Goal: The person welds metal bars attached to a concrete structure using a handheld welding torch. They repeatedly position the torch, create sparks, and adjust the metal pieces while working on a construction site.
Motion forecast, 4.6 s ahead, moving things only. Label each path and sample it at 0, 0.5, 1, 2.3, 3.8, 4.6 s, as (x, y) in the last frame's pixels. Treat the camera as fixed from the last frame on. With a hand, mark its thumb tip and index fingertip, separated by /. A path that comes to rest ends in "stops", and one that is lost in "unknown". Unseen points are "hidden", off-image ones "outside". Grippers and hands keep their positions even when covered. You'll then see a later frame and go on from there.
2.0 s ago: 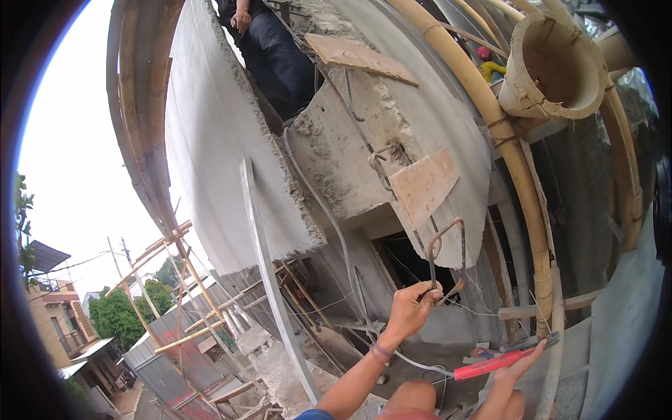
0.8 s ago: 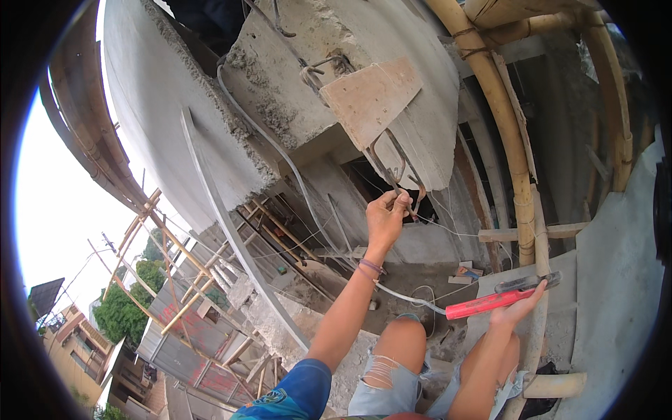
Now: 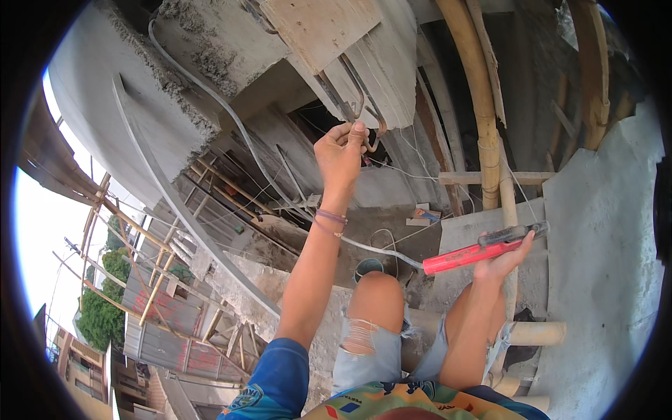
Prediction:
red and black welding electrode holder: (487, 248) (487, 247) (477, 238) (484, 246) (487, 246) (490, 245)
left hand: (361, 122)/(361, 128) (363, 120)/(344, 118) (365, 126)/(363, 124) (366, 127)/(372, 137) (359, 127)/(365, 130) (353, 123)/(358, 127)
right hand: (536, 234)/(516, 230) (532, 233)/(514, 226) (519, 226)/(500, 216) (529, 230)/(510, 223) (532, 232)/(509, 226) (529, 228)/(503, 222)

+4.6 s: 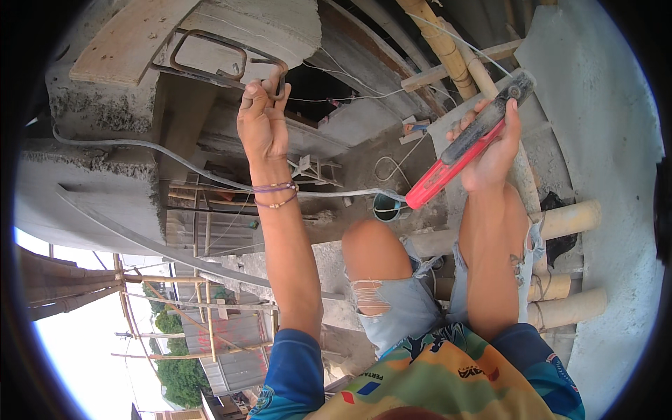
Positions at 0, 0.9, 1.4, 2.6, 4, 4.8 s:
red and black welding electrode holder: (475, 140) (473, 141) (441, 134) (317, 146) stops
bent rectangular rebar loop: (227, 63) (231, 58) (237, 54) (237, 43) (237, 37) (246, 44)
left hand: (251, 83)/(260, 83) (261, 82)/(269, 81) (268, 75)/(277, 74) (277, 67)/(288, 63) stops
right hand: (515, 103)/(478, 105) (518, 109)/(469, 115) (485, 113)/(425, 121) (281, 190)/(328, 133) (287, 193)/(332, 133) (282, 191)/(326, 135)

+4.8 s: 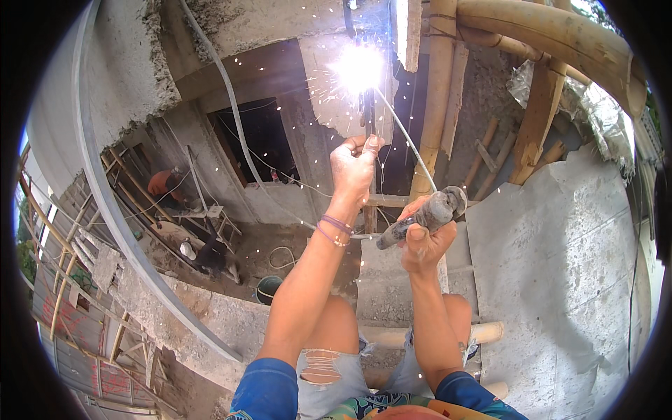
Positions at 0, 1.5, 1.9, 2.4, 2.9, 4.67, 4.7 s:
red and black welding electrode holder: (428, 216) (445, 234) (448, 231) (453, 229) (454, 228) (446, 230) (447, 229)
bent rectangular rebar loop: (368, 100) (363, 88) (361, 89) (359, 92) (354, 91) stops
left hand: (378, 136)/(374, 139) (374, 138)/(373, 140) (372, 137)/(371, 140) (360, 139)/(364, 137) (376, 130)/(361, 124) (376, 121)/(359, 118) (377, 120)/(359, 117)
right hand: (411, 232)/(411, 213) (446, 247)/(432, 225) (451, 242)/(433, 224) (456, 238)/(435, 222) (457, 236)/(436, 221) (447, 237)/(431, 223) (446, 235)/(430, 222)

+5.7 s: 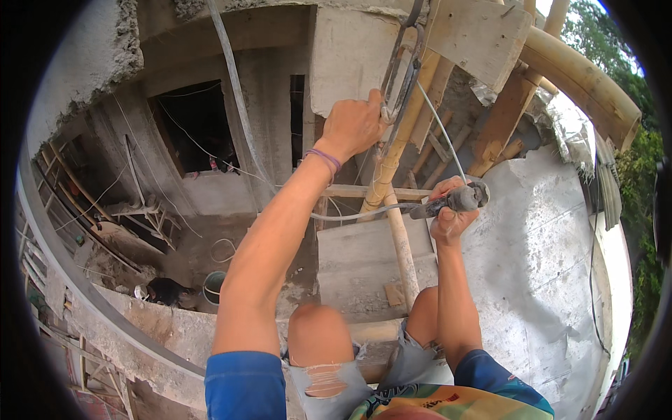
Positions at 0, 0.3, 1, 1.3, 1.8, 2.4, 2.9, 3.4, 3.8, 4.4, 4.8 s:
red and black welding electrode holder: (455, 202) (451, 186) (450, 178) (447, 179) (443, 180) (451, 178) (457, 181) (438, 191) (450, 193) (441, 184) (442, 183)
right hand: (443, 212)/(438, 196) (436, 194)/(441, 177) (428, 183)/(441, 169) (425, 178)/(438, 172) (417, 183)/(436, 174) (442, 186)/(434, 175) (461, 185)/(444, 173) (413, 196)/(434, 181) (429, 194)/(442, 189) (424, 183)/(439, 179) (422, 181)/(438, 176)

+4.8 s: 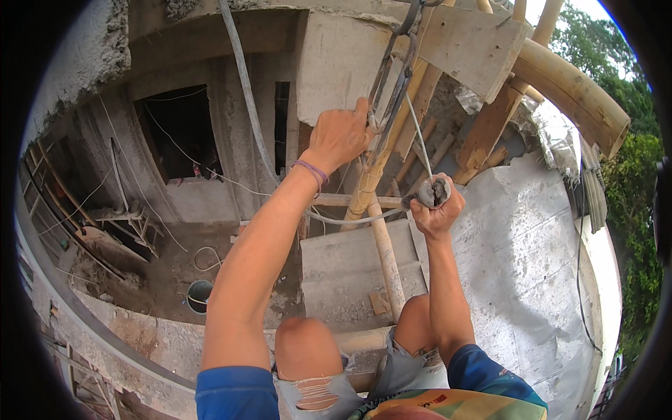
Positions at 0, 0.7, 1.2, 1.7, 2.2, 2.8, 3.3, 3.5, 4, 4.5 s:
red and black welding electrode holder: (429, 193) (426, 189) (443, 214) (458, 229) (459, 226) (455, 209) (445, 192) (444, 190) (444, 187) (442, 185)
left hand: (367, 127)/(361, 110) (367, 126)/(355, 127) (371, 135)/(357, 114) (197, 323)/(207, 338) (325, 114)/(326, 112) (368, 93)/(383, 117) (371, 91)/(383, 116) (371, 91)/(384, 117) (368, 97)/(382, 118) (373, 105)/(379, 115)
right hand: (409, 191)/(425, 186) (400, 193)/(422, 182) (424, 219)/(435, 211) (458, 234)/(448, 221) (455, 235)/(446, 219) (444, 221)/(441, 196) (425, 200)/(438, 179) (424, 197)/(438, 176) (422, 196)/(438, 173) (420, 190)/(434, 174)

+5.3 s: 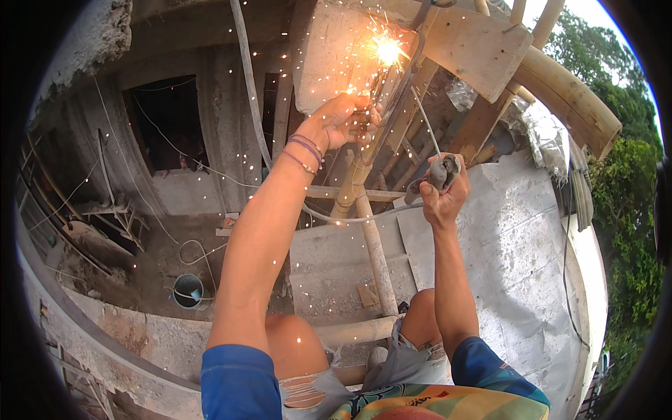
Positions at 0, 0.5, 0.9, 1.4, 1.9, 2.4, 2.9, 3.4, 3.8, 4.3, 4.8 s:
red and black welding electrode holder: (437, 176) (440, 216) (453, 232) (454, 220) (459, 214) (445, 186) (441, 173) (438, 169) (438, 167) (437, 166) (446, 232)
left hand: (368, 100)/(377, 110) (366, 97)/(377, 109) (201, 319)/(213, 312) (194, 315)/(190, 304) (367, 129)/(360, 85) (366, 127)/(372, 81) (364, 127)/(370, 82) (366, 126)/(370, 85) (366, 125)/(368, 89) (368, 125)/(366, 90) (141, 350)/(165, 336)
right hand: (415, 182)/(428, 166) (434, 219)/(433, 202) (460, 235)/(444, 221) (451, 232)/(437, 212) (457, 224)/(442, 204) (430, 196)/(433, 181) (422, 179)/(430, 166) (418, 174)/(428, 157) (417, 173)/(428, 155) (415, 171)/(427, 152) (457, 228)/(443, 222)

